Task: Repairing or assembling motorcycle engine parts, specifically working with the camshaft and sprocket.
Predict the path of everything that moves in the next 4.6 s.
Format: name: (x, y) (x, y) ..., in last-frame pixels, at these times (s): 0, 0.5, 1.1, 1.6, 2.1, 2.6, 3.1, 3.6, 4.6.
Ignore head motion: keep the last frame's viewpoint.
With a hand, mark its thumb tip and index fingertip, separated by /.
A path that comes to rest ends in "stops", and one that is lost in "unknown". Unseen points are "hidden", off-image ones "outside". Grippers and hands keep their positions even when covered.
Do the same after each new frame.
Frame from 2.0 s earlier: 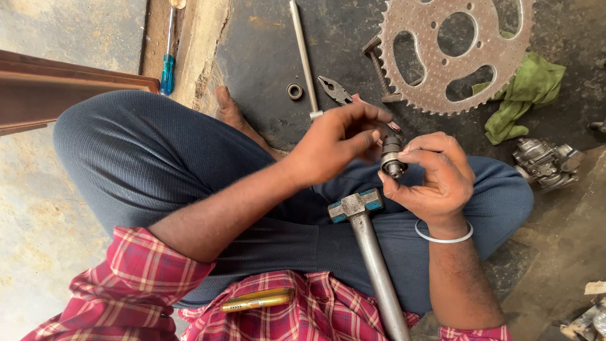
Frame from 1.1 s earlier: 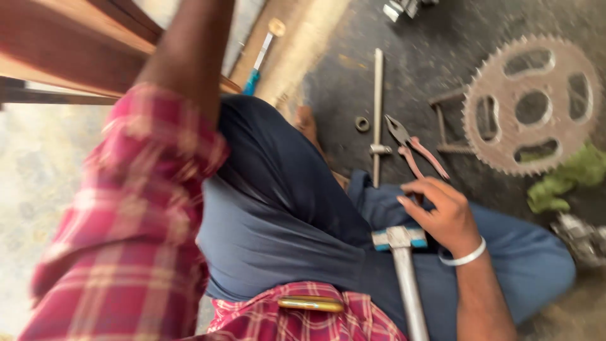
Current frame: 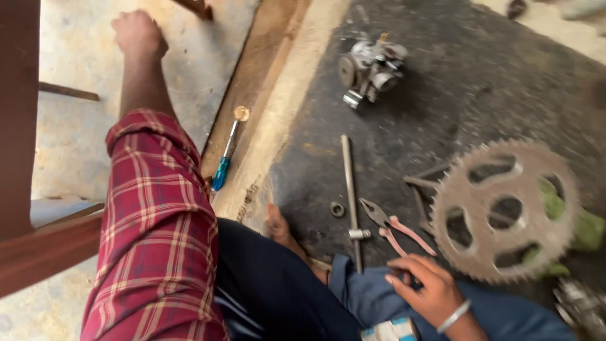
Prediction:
steel camshaft with bearing: hidden hidden hidden (236, 103) (241, 106) (246, 109) (391, 176) (378, 168) (376, 167)
round metal camshaft flange: (516, 9) (516, 9) (516, 9) (516, 9) (516, 9) (516, 9) (516, 9) (522, 14) (530, 20)
left hand: (148, 19)/(140, 13) (134, 55)/(126, 34) (146, 42)/(132, 32) (229, 72)/(206, 56) (233, 121)/(231, 113) (263, 111)/(248, 101) (392, 174)/(390, 178) (392, 157)/(391, 178) (380, 181)/(389, 153)
right hand: (392, 282)/(393, 267) (391, 265)/(390, 247) (401, 273)/(401, 256) (409, 290)/(411, 272) (418, 294)/(418, 273) (418, 293)/(420, 275) outside (536, 42)/(541, 36) (521, 56)/(521, 32)

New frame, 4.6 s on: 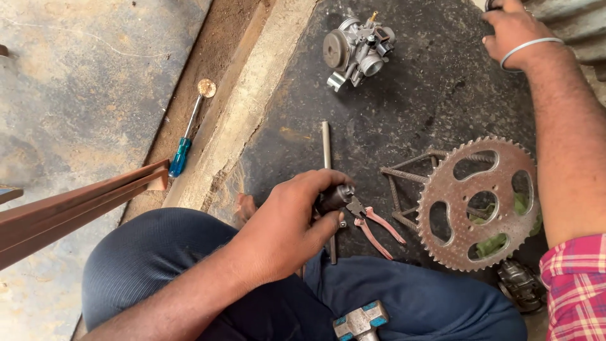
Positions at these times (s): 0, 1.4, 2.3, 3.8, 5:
steel camshaft with bearing: (331, 199) (362, 277) (379, 309) (381, 321) (378, 329)
round metal camshaft flange: (492, 5) (411, 293) (412, 315) (412, 322) (401, 313)
left hand: (335, 216)/(345, 182) (373, 298)/(365, 265) (372, 309)/(379, 284) (377, 322)/(378, 304) (387, 339)/(372, 317)
right hand: (482, 44)/(483, 17) (430, 304)/(424, 295) (424, 340)/(422, 301) outside/(424, 310) (405, 338)/(406, 298)

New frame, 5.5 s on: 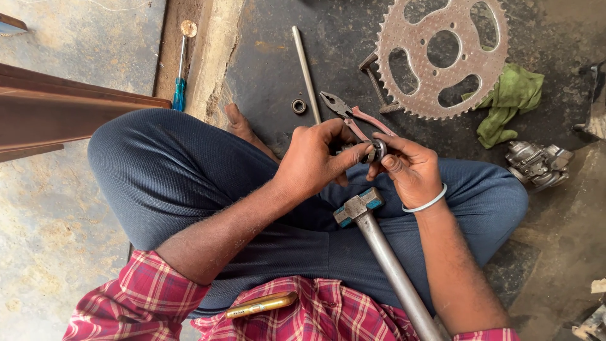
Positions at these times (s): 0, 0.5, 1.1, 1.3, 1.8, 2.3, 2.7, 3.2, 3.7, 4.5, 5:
steel camshaft with bearing: (362, 151) (364, 152) (361, 176) (361, 178) (361, 177) (362, 178) (361, 178) (363, 176) (366, 170) (361, 176) (361, 177)
round metal camshaft flange: (378, 151) (384, 151) (367, 183) (366, 187) (365, 185) (365, 185) (366, 185) (368, 183) (372, 175) (364, 184) (363, 185)
left hand: (367, 150)/(351, 148) (365, 158)/(370, 146) (371, 190)/(374, 175) (371, 198)/(373, 176) (371, 195)/(372, 177) (373, 198)/(371, 180) (372, 200)/(368, 182) (374, 196)/(374, 177) (371, 191)/(377, 159) (367, 188)/(372, 168) (367, 189)/(372, 169)
right hand: (386, 160)/(377, 136) (383, 169)/(388, 135) (358, 200)/(376, 168) (356, 202)/(375, 172) (355, 201)/(378, 176) (356, 200)/(377, 176) (356, 201)/(377, 175) (355, 197)/(380, 166) (361, 193)/(378, 158) (352, 199)/(372, 169) (353, 201)/(372, 170)

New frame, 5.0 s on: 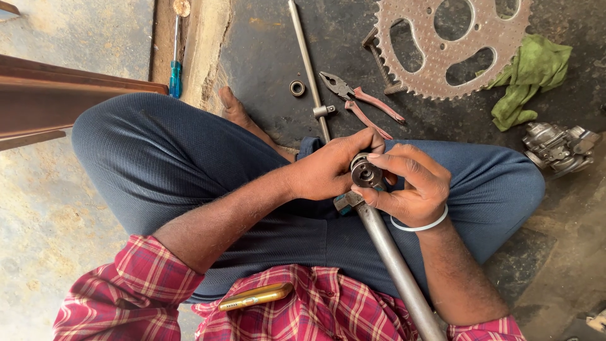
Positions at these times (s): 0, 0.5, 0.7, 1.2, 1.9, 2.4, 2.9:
steel camshaft with bearing: (364, 166) (363, 163) (363, 157) (363, 155) (367, 135) (480, 26) outside
round metal camshaft flange: (365, 174) (368, 171) (369, 166) (368, 162) (394, 143) (471, 62) hidden
left hand: (370, 178)/(376, 157) (372, 176)/(375, 154) (369, 171)/(375, 148) (368, 167)/(373, 145) (368, 155)/(376, 117) (467, 59)/(494, 5) (486, 28)/outside
right hand: (354, 191)/(375, 158) (357, 189)/(375, 154) (360, 183)/(377, 149) (359, 178)/(375, 148) (386, 159)/(397, 124) (445, 75)/(474, 44) (453, 45)/(498, 17)

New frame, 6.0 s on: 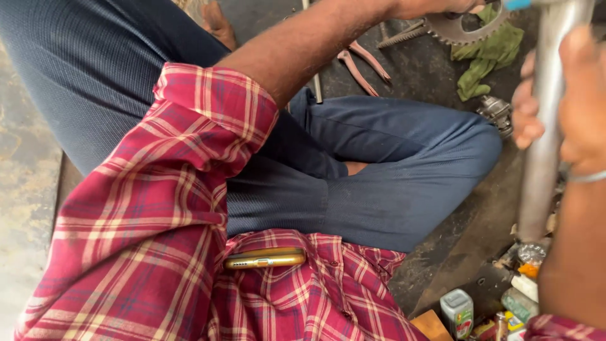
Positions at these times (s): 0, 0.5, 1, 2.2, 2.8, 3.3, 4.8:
steel camshaft with bearing: hidden outside (413, 49) (413, 68) (389, 68) (377, 70) (375, 72)
round metal camshaft flange: hidden (454, 29) (401, 70) (409, 86) (399, 88) (383, 80) (385, 78)
blue-headed hammer with steel handle: (554, 76) (407, 173) (376, 136) (394, 135) (384, 131) (391, 125) (390, 122)
right hand: (588, 43)/(532, 83) (396, 172)/(414, 156) (351, 142)/(368, 112) (354, 119)/(361, 114) (345, 123)/(354, 114) (345, 122)/(355, 110) (342, 117)/(348, 105)

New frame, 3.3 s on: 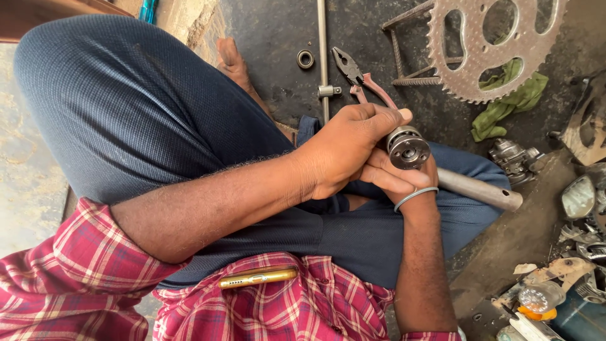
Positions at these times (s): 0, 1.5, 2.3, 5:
steel camshaft with bearing: (403, 140) (401, 140) (399, 144) (541, 19)
blue-headed hammer with steel handle: (417, 170) (415, 170) (411, 172) outside
left hand: (403, 108)/(407, 132) (400, 113)/(408, 144) (399, 114)/(404, 128) (527, 42)/(551, 3)
right hand: (365, 159)/(378, 147) (362, 154)/(372, 141) (363, 151)/(375, 140) outside

